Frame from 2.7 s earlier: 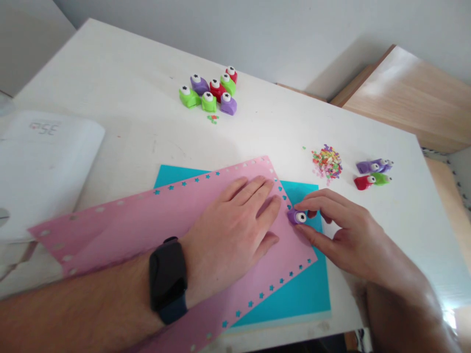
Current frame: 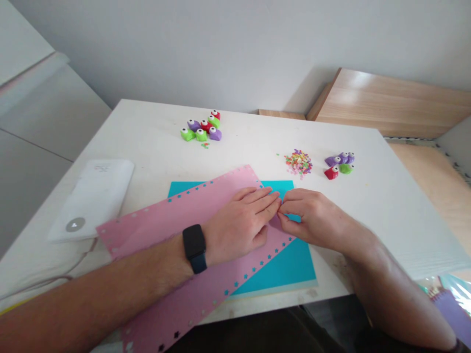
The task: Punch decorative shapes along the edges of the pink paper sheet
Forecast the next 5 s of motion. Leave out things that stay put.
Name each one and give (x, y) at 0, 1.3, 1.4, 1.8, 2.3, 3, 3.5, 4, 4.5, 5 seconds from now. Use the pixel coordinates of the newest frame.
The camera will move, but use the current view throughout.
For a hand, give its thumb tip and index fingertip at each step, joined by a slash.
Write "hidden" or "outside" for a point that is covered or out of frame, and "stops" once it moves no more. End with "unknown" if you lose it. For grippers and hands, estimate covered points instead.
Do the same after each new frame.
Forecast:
left hand: (268, 226)/(285, 204) (268, 224)/(271, 196) (267, 224)/(271, 196) (267, 224)/(270, 196) (267, 225)/(271, 198) (265, 221)/(271, 197) (267, 221)/(270, 197) (267, 228)/(272, 203) stops
right hand: (281, 215)/(286, 225) (288, 212)/(280, 207) (289, 213)/(280, 209) (287, 217)/(278, 214) (286, 217)/(277, 213) (286, 217)/(277, 212) (285, 216)/(275, 211) (286, 216)/(276, 211) stops

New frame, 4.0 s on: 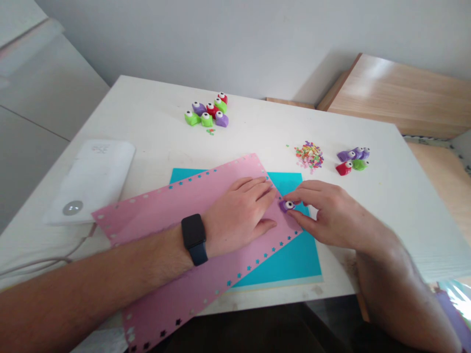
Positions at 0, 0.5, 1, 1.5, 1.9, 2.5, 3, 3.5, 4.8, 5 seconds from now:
purple craft punch: (286, 205) (286, 205) (286, 205) (289, 207) (290, 208) (290, 208) (289, 208) (286, 205) (295, 197) (294, 194)
left hand: (274, 222)/(280, 196) (274, 223)/(280, 196) (274, 222)/(281, 196) (283, 233)/(293, 205) (281, 226)/(292, 205) (281, 226)/(294, 206) (276, 225)/(293, 207) (275, 222)/(288, 197) (275, 217)/(276, 189) (276, 219)/(276, 189)
right hand: (294, 211)/(284, 205) (294, 211)/(284, 206) (297, 211)/(288, 205) (300, 214)/(294, 221) (298, 216)/(298, 226) (298, 216)/(297, 226) (297, 216)/(298, 228) (298, 214)/(296, 222) (297, 201)/(294, 196) (297, 199)/(294, 192)

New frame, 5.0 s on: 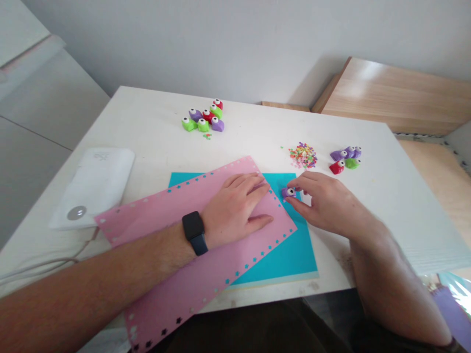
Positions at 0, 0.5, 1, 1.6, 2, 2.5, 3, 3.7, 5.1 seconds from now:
purple craft punch: (288, 193) (291, 183) stops
left hand: (271, 217)/(271, 189) (273, 224)/(272, 188) (268, 219)/(273, 187) (261, 210)/(279, 183) (262, 211)/(279, 183) (259, 209)/(278, 180) (260, 209)/(278, 176) (262, 209)/(277, 179) (258, 199)/(271, 187)
right hand: (291, 197)/(289, 191) (290, 186)/(291, 181) (291, 198)/(283, 191) (284, 202)/(275, 195) (284, 201)/(275, 195) (281, 202)/(272, 193) (279, 202)/(270, 197) (285, 200)/(272, 197) (289, 203)/(285, 207)

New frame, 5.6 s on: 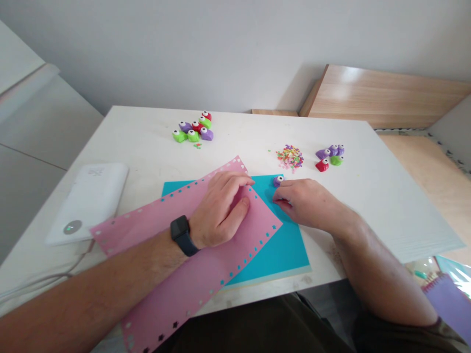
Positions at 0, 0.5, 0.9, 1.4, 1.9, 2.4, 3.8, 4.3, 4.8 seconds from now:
purple craft punch: (278, 181) (278, 181) (278, 181) (278, 181) (278, 181) (278, 181) (274, 196) (274, 197) (273, 202)
left hand: (246, 200)/(257, 187) (246, 200)/(257, 187) (247, 200)/(257, 187) (246, 200)/(257, 188) (247, 199)/(257, 188) (247, 201)/(257, 189) (253, 203)/(260, 183) stops
right hand: (279, 201)/(278, 204) (279, 208)/(280, 213) (279, 203)/(277, 208) (288, 201)/(284, 202) (291, 206)/(282, 195) (300, 178)/(294, 173) (275, 198)/(269, 196) (274, 197)/(269, 199) (273, 211)/(268, 206)

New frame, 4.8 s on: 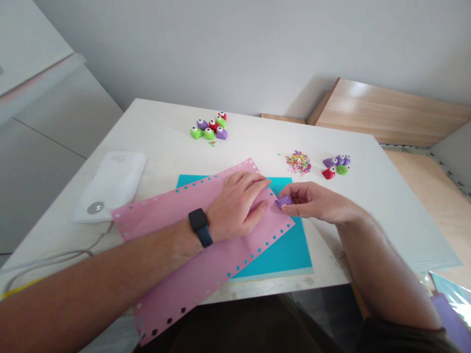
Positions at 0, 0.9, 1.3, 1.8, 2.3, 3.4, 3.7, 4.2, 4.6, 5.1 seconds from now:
right hand: (284, 210)/(277, 206) (284, 216)/(283, 216) (282, 216)/(282, 215) (280, 214)/(283, 214) (281, 215)/(284, 214) (281, 216)/(286, 216) (279, 215)/(285, 216) (278, 216)/(282, 215) stops

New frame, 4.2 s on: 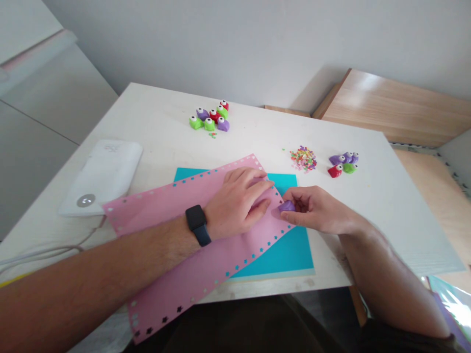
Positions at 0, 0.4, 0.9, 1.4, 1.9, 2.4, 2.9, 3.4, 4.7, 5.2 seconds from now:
purple craft punch: (287, 206) (286, 207) (284, 208) (285, 207) (285, 208) (287, 206) (290, 199) (292, 199) (294, 189) (303, 169)
right hand: (281, 215)/(285, 215) (280, 216)/(285, 216) (277, 217)/(282, 216) (277, 216)/(283, 215) (277, 215)/(284, 215) (280, 215)/(285, 213) (286, 204)/(286, 205) (287, 201)/(288, 206) (294, 184)/(296, 199) (302, 168)/(300, 173)

